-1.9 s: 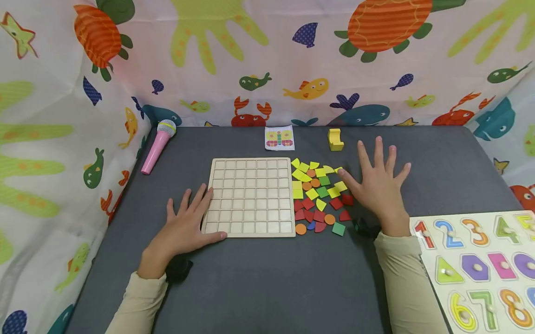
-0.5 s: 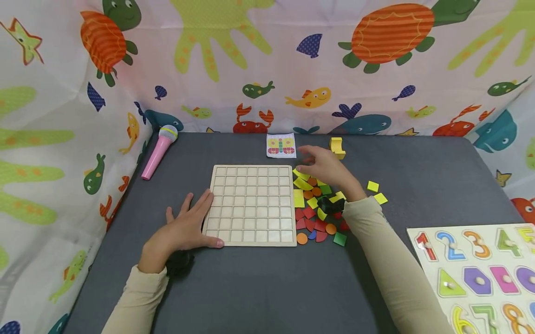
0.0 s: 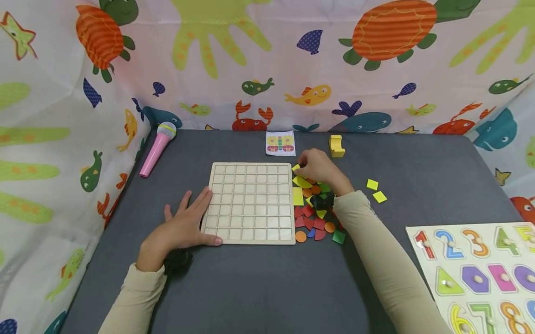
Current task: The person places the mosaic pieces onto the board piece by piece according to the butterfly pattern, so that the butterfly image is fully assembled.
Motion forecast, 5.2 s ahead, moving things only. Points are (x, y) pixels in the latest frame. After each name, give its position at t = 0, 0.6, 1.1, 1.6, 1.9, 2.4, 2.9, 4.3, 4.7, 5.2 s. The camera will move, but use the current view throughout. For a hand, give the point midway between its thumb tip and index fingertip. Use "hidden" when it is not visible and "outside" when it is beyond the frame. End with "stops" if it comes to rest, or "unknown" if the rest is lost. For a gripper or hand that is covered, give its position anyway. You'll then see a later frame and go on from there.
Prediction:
yellow quarter-circle mosaic tile: (297, 168) (298, 166) (272, 160) (234, 167) (222, 173) (218, 178) stops
right hand: (298, 168) (301, 164) (274, 159) (237, 165) (226, 170) (220, 175) (220, 177) (299, 168) (305, 172) (306, 171)

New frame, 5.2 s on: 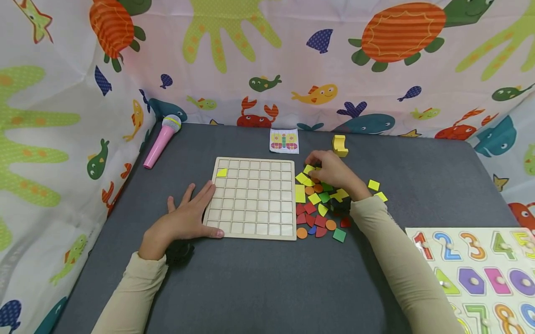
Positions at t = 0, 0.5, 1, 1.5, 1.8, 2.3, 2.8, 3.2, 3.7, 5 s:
yellow square mosaic tile: (308, 170) (303, 161) (276, 157) (246, 165) (236, 170) (232, 173) stops
right hand: (308, 169) (306, 158) (279, 154) (249, 163) (239, 167) (234, 169) (234, 171) (234, 171) (242, 169) (316, 166)

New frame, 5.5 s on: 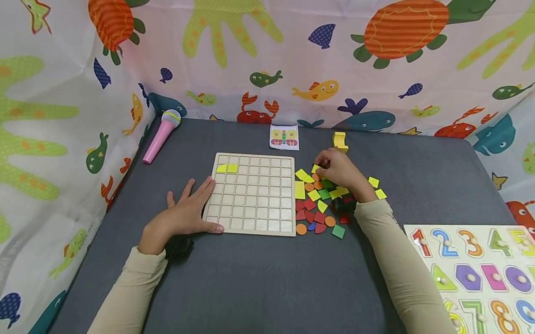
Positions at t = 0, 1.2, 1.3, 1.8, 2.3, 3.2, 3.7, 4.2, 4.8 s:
yellow quarter-circle mosaic tile: (316, 168) (278, 145) (273, 144) (249, 156) (243, 165) stops
right hand: (317, 168) (279, 146) (275, 146) (253, 156) (246, 164) (244, 167) (245, 167) (269, 164) (314, 167)

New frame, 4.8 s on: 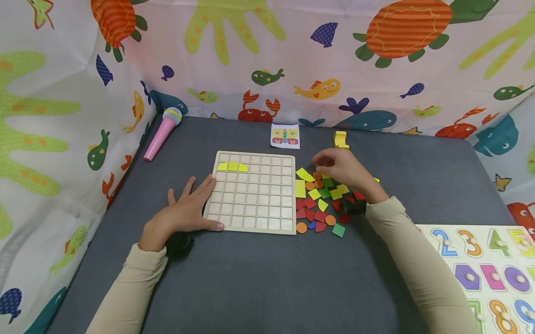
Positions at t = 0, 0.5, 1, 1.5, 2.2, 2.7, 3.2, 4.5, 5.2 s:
orange round mosaic tile: (317, 175) (317, 175) (318, 175) (310, 166) (265, 161) (255, 166) stops
right hand: (315, 166) (316, 176) (317, 174) (311, 162) (268, 159) (255, 164) (255, 167) (307, 168) (311, 177)

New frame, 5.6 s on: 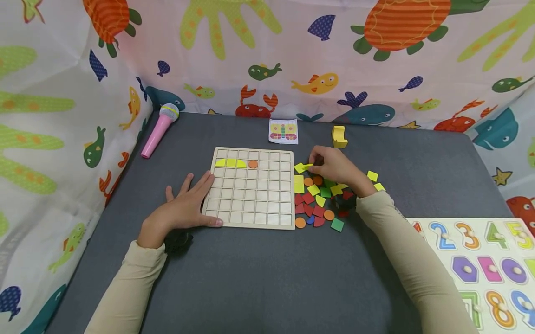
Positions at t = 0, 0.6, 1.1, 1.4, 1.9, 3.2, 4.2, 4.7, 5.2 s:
yellow quarter-circle mosaic tile: (308, 166) (288, 155) (270, 155) (264, 161) stops
yellow square mosaic tile: (300, 168) (300, 168) (300, 168) (300, 168) (300, 168) (300, 168) (302, 164) (288, 156) (274, 162)
right hand: (311, 167) (288, 155) (272, 155) (267, 158) (265, 163) (297, 162) (303, 163) (292, 153) (277, 158)

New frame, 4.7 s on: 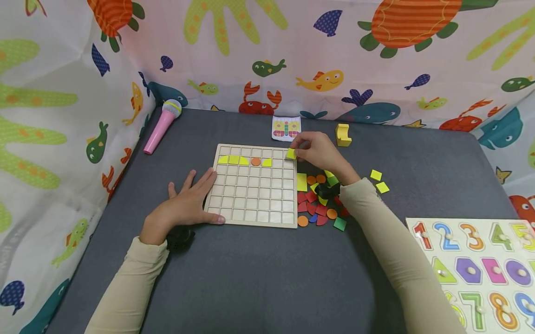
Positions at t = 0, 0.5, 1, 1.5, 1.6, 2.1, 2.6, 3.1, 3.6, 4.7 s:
yellow square mosaic tile: (291, 154) (277, 160) stops
yellow quarter-circle mosaic tile: (335, 164) (335, 164) (335, 164) (335, 164) (335, 164) (335, 164) (335, 164) (335, 163) (329, 154) (288, 161)
right hand: (295, 151) (280, 156) (278, 159) (278, 161) (279, 161) (286, 161) (321, 159) (335, 164) (329, 155) (289, 159)

